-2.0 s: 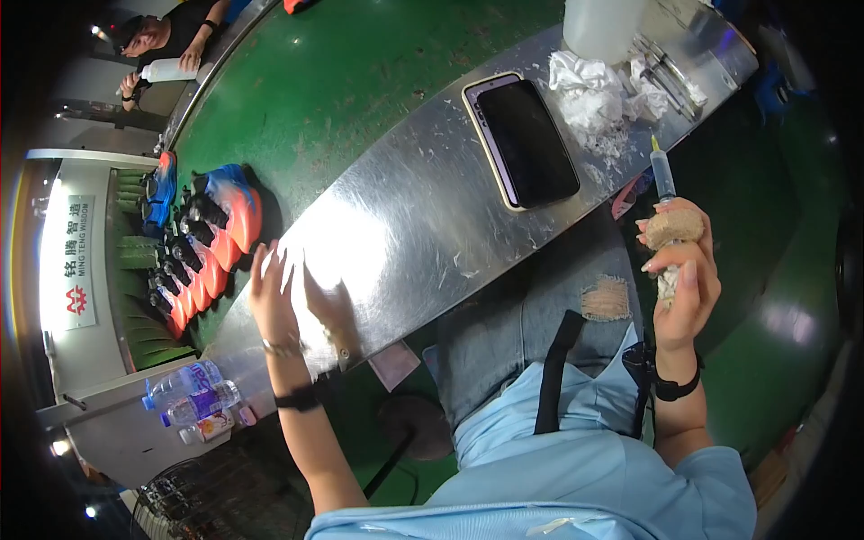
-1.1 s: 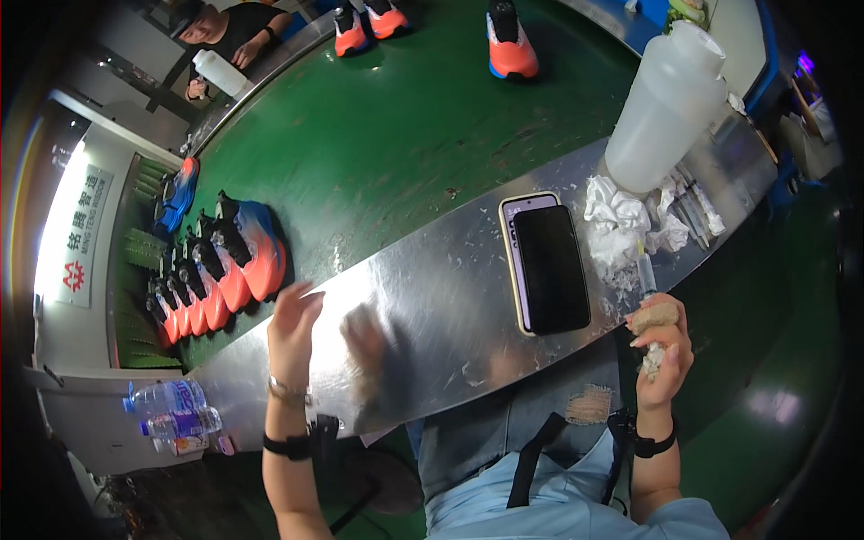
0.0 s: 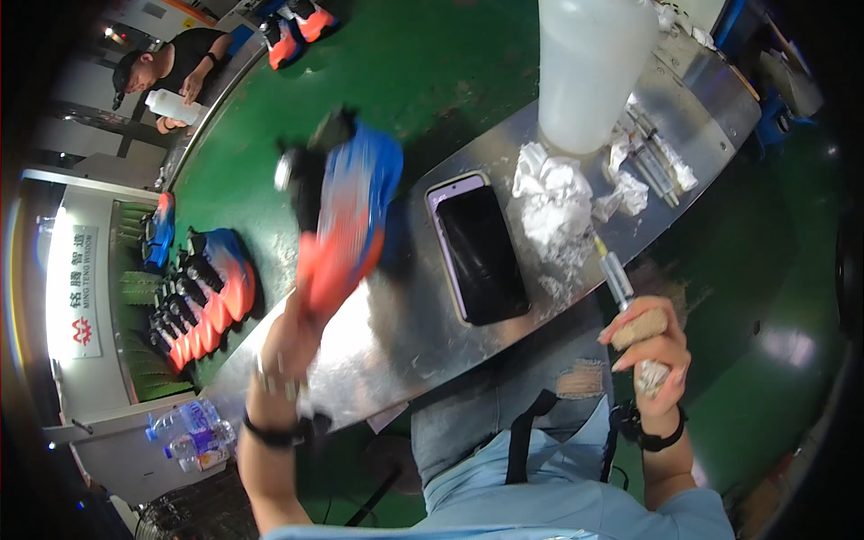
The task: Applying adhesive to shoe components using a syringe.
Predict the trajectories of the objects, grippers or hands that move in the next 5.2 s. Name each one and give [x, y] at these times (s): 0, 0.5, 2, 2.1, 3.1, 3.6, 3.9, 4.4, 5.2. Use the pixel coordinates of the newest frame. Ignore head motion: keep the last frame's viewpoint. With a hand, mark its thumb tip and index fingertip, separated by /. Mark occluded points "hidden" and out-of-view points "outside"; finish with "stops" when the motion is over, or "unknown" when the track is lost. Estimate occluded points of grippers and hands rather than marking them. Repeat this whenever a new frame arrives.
syringe bunched with tan pad and tissue: [630, 313] [590, 309] [478, 434] [477, 433] [455, 423] [438, 395] [432, 390] [429, 408] [503, 462]
coral and blue sneaker: [340, 209] [324, 459] [311, 419] [309, 418] [321, 367] [328, 349] [333, 362] [360, 396] [371, 402]
left hand: [310, 257]/[333, 235] [285, 484]/[287, 468] [269, 463]/[240, 330] [266, 457]/[237, 331] [200, 307]/[196, 282] [245, 319]/[266, 306] [261, 379]/[276, 371] [370, 456]/[378, 431] [416, 431]/[453, 372]
right hand: [686, 371]/[622, 359] [631, 341]/[582, 332] [596, 495]/[538, 498] [592, 484]/[539, 493] [520, 435]/[492, 465] [487, 408]/[472, 437] [473, 393]/[457, 426] [477, 404]/[458, 439] [581, 516]/[524, 536]

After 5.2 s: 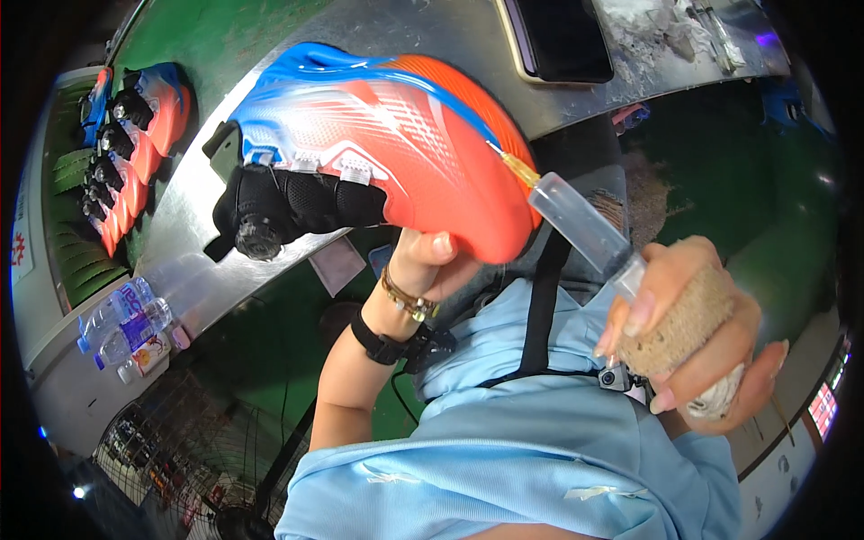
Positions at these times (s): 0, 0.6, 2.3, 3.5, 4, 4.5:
syringe bunched with tan pad and tissue: [632, 277] [679, 268] [729, 100] [743, 124] [714, 87] [801, 261]
coral and blue sneaker: [378, 155] [417, 111] [178, 51] [176, 58] stops
coral and blue sneaker: hidden hidden hidden hidden [372, 212] [389, 173]
left hand: [433, 245]/[482, 167] [497, 148]/[522, 92] [199, 64]/[218, 56] outside [304, 340]/[310, 315] [334, 145]/[209, 1]
right hand: [795, 343]/[668, 418] [775, 386]/[681, 401] [740, 151]/[710, 148] [761, 194]/[744, 168] [728, 124]/[699, 124] unknown

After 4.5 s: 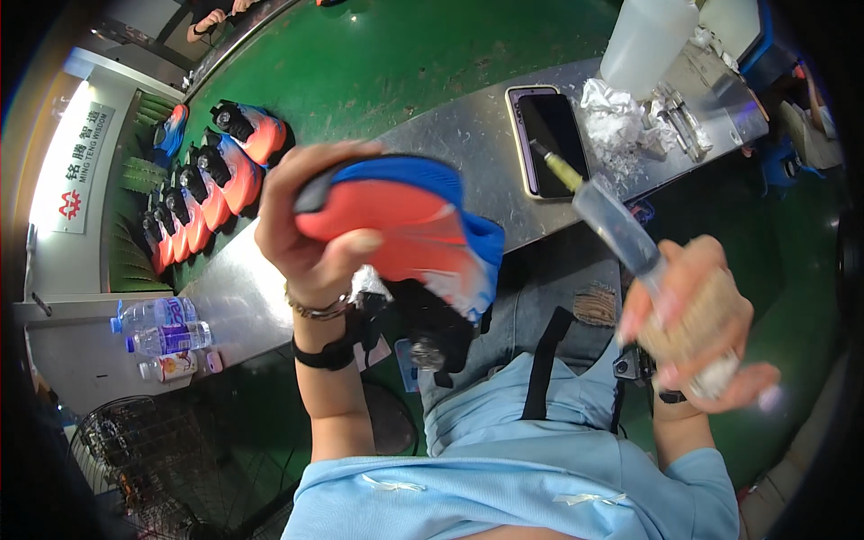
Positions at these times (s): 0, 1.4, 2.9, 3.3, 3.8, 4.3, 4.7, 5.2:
syringe bunched with tan pad and tissue: [655, 277] [553, 241] [529, 221] [528, 232] [555, 274] [640, 296] [638, 293] [619, 283]
coral and blue sneaker: [412, 250] [408, 178] [399, 198] [440, 227] [447, 230] [485, 206] [490, 189] [499, 147]
left hand: [391, 239]/[332, 146] [333, 121]/[318, 71] [283, 243]/[295, 243] [398, 333]/[404, 316] [442, 330]/[457, 292] [512, 248]/[539, 218] [533, 214]/[555, 188] [557, 167]/[565, 168]
right hand: [766, 393]/[675, 383] [675, 237]/[604, 309] [589, 232]/[556, 222] [598, 233]/[555, 223] [630, 261]/[584, 325] [733, 310]/[669, 360] [721, 339]/[646, 368] [665, 349]/[616, 349]

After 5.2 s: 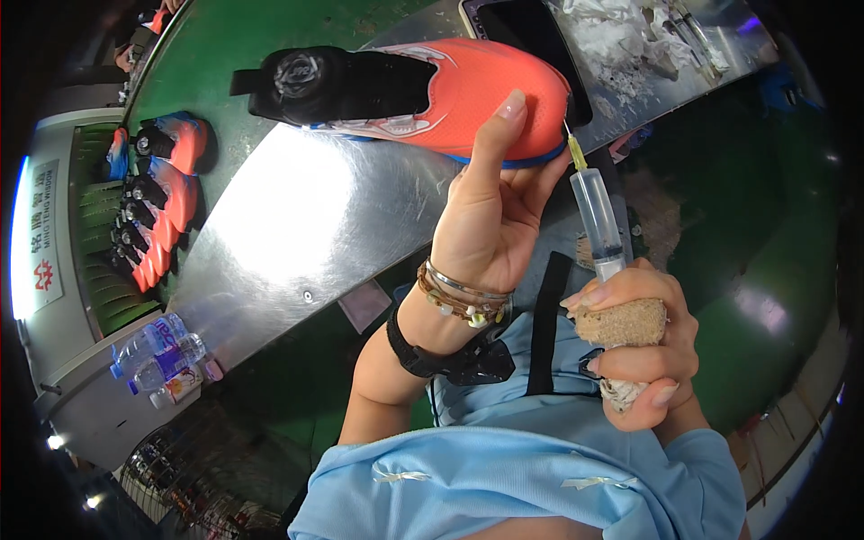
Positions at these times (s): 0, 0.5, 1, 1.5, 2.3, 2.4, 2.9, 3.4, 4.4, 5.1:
syringe bunched with tan pad and tissue: [612, 281] [609, 277] [627, 269] [724, 179] [685, 101] [680, 100] [706, 106] [685, 114] [717, 303] [656, 223]
coral and blue sneaker: [412, 97] [441, 77] [425, 55] [197, 88] [190, 98] stops
coral and blue sneaker: hidden hidden hidden hidden hidden outside outside [363, 295] [413, 239] [378, 194]
left hand: [510, 108]/[526, 104] [507, 93]/[529, 104] [494, 75]/[513, 87] [194, 134]/[208, 128] outside outside outside [326, 383]/[331, 361] [477, 388]/[320, 102] [373, 339]/[264, 28]
right hand: [664, 397]/[604, 368] [647, 383]/[606, 357] [632, 396]/[606, 358] [697, 250]/[738, 177] [734, 141]/[704, 131] [738, 131]/[705, 125] [748, 152]/[719, 135] [710, 132]/[686, 114] unknown

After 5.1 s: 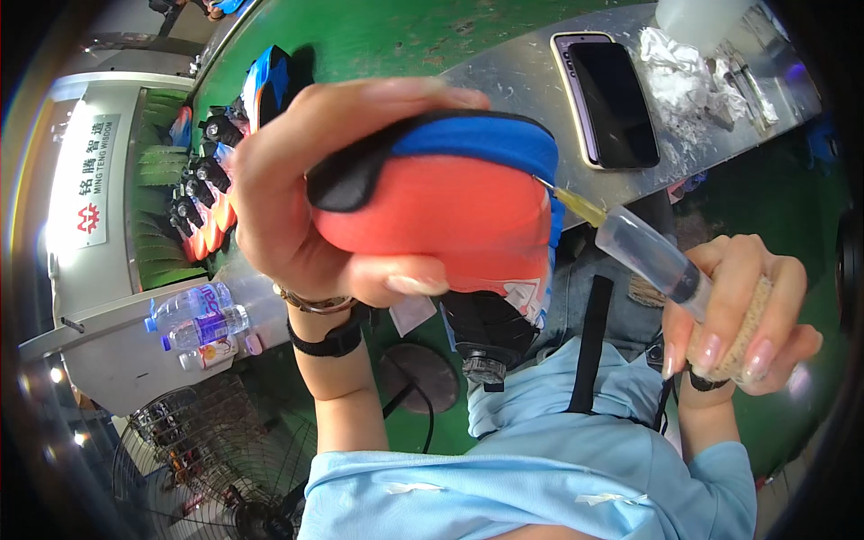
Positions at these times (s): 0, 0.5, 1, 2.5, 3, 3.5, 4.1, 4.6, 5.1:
syringe bunched with tan pad and tissue: [686, 286] [607, 254] [612, 260] [586, 276] [676, 326] [707, 314] [685, 314] [745, 298] [760, 257]
coral and blue sneaker: [452, 223] [416, 186] [412, 187] [467, 246] [509, 217] [524, 194] [522, 138] [490, 108] [329, 39]
left hand: [451, 350]/[393, 74] [292, 170]/[254, 84] [255, 99]/[237, 67] [470, 352]/[476, 301] [559, 294]/[569, 232] [594, 227]/[605, 182] [590, 149]/[605, 144] [563, 113]/[575, 117] [334, 73]/[338, 68]
right hand: [818, 337]/[758, 366] [718, 258]/[652, 286] [699, 265]/[634, 292] [657, 251]/[584, 260] [749, 354]/[700, 324] [751, 376]/[731, 333] [746, 417]/[682, 364] [774, 414]/[738, 340] [791, 298]/[767, 259]

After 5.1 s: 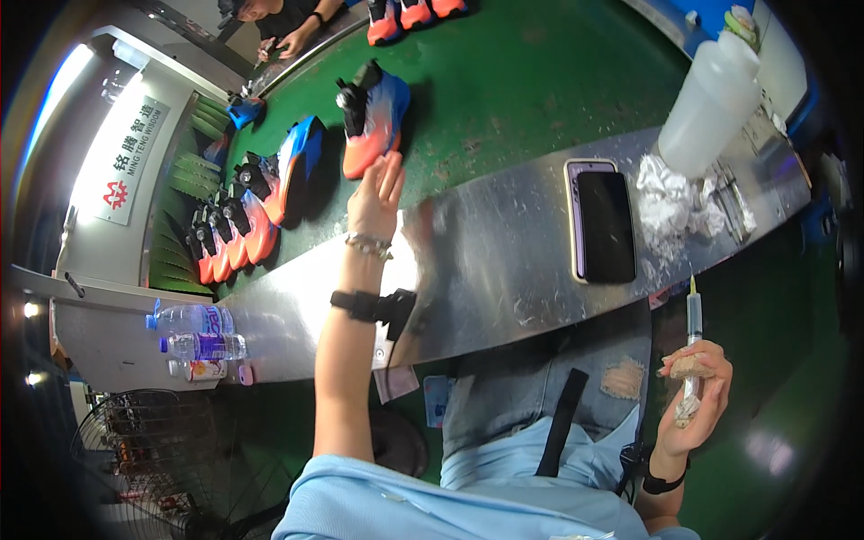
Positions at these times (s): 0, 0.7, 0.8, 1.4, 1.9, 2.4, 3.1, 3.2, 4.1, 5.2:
syringe bunched with tan pad and tissue: [693, 355] [686, 291] [686, 289] [701, 286] [689, 271] [695, 277] [729, 298] [729, 296] [708, 268] [674, 369]
coral and blue sneaker: [294, 166] [302, 154] [321, 154] [302, 168] [289, 178] stops
coral and blue sneaker: [374, 121] [374, 121] [374, 121] [374, 121] [366, 126] [317, 161] stops
coral and blue sneaker: hidden hidden hidden [551, 14] [551, 14] [551, 14] [556, 14] [556, 14] [416, 374] [510, 312]
left hand: [371, 162]/[375, 156] [312, 208]/[292, 202] [331, 214]/[313, 190] [306, 161]/[276, 172] [370, 123]/[318, 111] [319, 150]/[276, 161] [562, 29]/[559, 51] [564, 28]/[554, 51] [377, 435]/[379, 418] [527, 390]/[526, 231]
right hand: [721, 385]/[700, 356] [711, 302]/[692, 281] [712, 300]/[694, 280] [717, 307]/[708, 280] [706, 296]/[696, 272] [715, 299]/[701, 284] [763, 308]/[747, 305] [763, 307]/[747, 304] [733, 269]/[716, 248] [750, 432]/[731, 437]

